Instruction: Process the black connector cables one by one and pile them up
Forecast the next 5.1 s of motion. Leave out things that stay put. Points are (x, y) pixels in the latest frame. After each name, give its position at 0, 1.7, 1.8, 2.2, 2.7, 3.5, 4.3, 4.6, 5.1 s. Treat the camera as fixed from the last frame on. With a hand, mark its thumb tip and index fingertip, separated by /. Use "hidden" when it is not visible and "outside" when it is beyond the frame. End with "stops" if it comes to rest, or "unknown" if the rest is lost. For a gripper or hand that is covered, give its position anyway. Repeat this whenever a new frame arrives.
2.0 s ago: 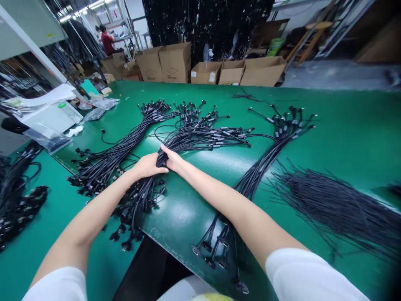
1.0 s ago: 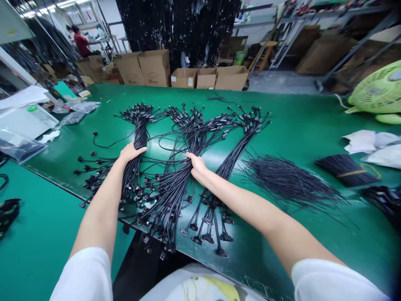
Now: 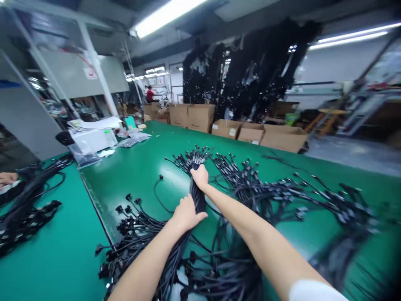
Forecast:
large bundle of black connector cables: (247, 222) (247, 222) (247, 222) (246, 250) (233, 243) (220, 213) (275, 267) stops
curved bundle of black connector cables: (195, 209) (216, 242) (216, 242) (216, 242) (211, 218) (210, 232) stops
left hand: (206, 213)/(190, 193) outside outside (260, 277)/(247, 240) (239, 213)/(228, 200) (244, 215)/(232, 214) (258, 241)/(241, 205) outside outside
right hand: (192, 167)/(196, 166) outside unknown

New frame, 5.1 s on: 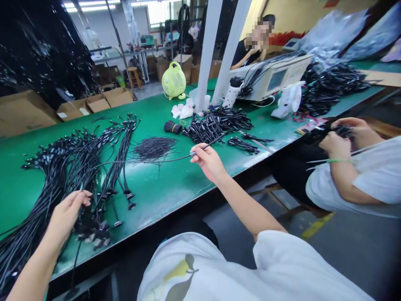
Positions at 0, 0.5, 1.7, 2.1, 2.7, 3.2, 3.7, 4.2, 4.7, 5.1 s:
single black connector cable: (135, 161) (160, 153) (171, 176) (144, 165) (97, 205) (138, 193) (128, 203) (161, 207) (167, 204) (158, 208)
left hand: (83, 196)/(85, 202) (122, 171)/(124, 176) (101, 215)/(104, 216) (129, 193)/(136, 192) (77, 248)/(107, 207) (130, 225)/(142, 219) (102, 215)/(112, 200) (164, 216)/(169, 222) (161, 211)/(167, 221) (165, 219)/(169, 220)
right hand: (197, 151)/(196, 152) (208, 159)/(207, 163) (210, 156)/(206, 159) (194, 173)/(192, 171) unknown

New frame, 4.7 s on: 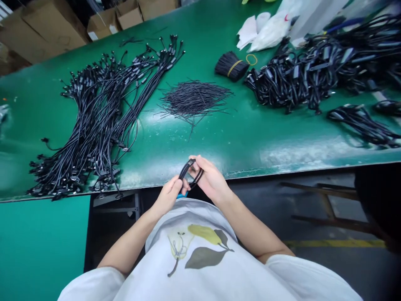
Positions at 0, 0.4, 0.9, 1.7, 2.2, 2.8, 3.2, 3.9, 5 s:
single black connector cable: (190, 173) (179, 175) (190, 173) (188, 182) (169, 168) (185, 162) (189, 168) (175, 159) (185, 167)
black twist tie: hidden hidden hidden hidden (197, 114) (178, 163) (179, 169) (174, 160) (185, 167)
left hand: (182, 178)/(186, 187) (185, 189)/(189, 187) (186, 180)/(186, 192) (186, 184)/(182, 193) (168, 175)/(172, 182) (182, 169)/(189, 159) (184, 174)/(183, 162) (173, 160)/(178, 152) (180, 169)/(179, 160)
right hand: (196, 156)/(194, 164) (178, 157)/(178, 162) (185, 165)/(184, 160) (190, 176)/(189, 173) (198, 120)/(195, 121) (183, 176)/(181, 173) (180, 180)/(184, 173) (175, 165)/(177, 166) (189, 167)/(192, 168)

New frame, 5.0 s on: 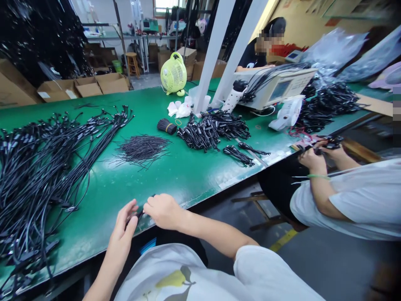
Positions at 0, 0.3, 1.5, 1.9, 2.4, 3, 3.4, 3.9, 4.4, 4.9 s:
single black connector cable: (142, 211) (143, 209) (148, 206) (186, 179) (237, 149) hidden hidden hidden hidden hidden
single black connector cable: hidden hidden hidden hidden hidden hidden (32, 182) outside outside outside
black twist tie: (142, 211) (142, 208) (150, 206) (187, 180) hidden hidden hidden hidden hidden hidden
left hand: (135, 214)/(135, 204) (143, 218)/(140, 202) (150, 205)/(148, 195) (153, 211)/(151, 196) (143, 213)/(146, 207) outside (11, 225)/outside outside outside outside
right hand: (145, 209)/(149, 210) (145, 208)/(147, 209) (157, 212)/(152, 202) (189, 180)/(188, 180) (240, 150)/(239, 146) (141, 182)/(138, 184) (29, 177)/(30, 173) outside outside (114, 120)/(117, 119)

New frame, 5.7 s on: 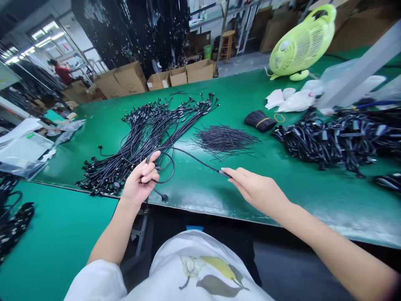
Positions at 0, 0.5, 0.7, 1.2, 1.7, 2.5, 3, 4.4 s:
single black connector cable: (170, 151) (167, 152) (178, 170) (192, 184) (194, 190) (202, 201) (205, 205) (209, 223)
left hand: (148, 164)/(154, 153) (141, 160)/(149, 150) (169, 172)/(172, 161) (185, 185)/(191, 196) (196, 195)/(200, 198) (200, 214)/(212, 214) (209, 210)/(206, 222) (209, 224)/(204, 232)
right hand: (232, 181)/(223, 170) (238, 177)/(231, 173) (216, 207)/(215, 208) (199, 176)/(199, 183) (197, 177)/(194, 181) (198, 183)/(194, 183) (199, 176)/(198, 184) (209, 222)/(215, 222)

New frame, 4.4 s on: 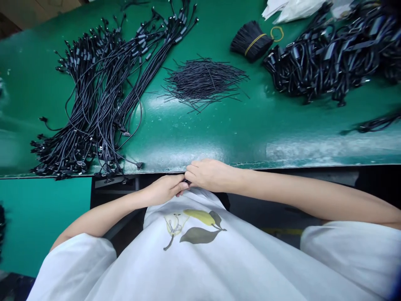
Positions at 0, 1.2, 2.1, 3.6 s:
single black connector cable: (187, 181) (177, 152) (182, 149) (165, 160)
black twist tie: hidden hidden (180, 155) (166, 160)
left hand: (187, 182)/(182, 190) (177, 156)/(179, 164) (178, 156)/(185, 152) (159, 152)/(173, 161)
right hand: (187, 179)/(193, 178) (210, 110)/(203, 110) (185, 161)/(183, 161) (174, 162)/(179, 167)

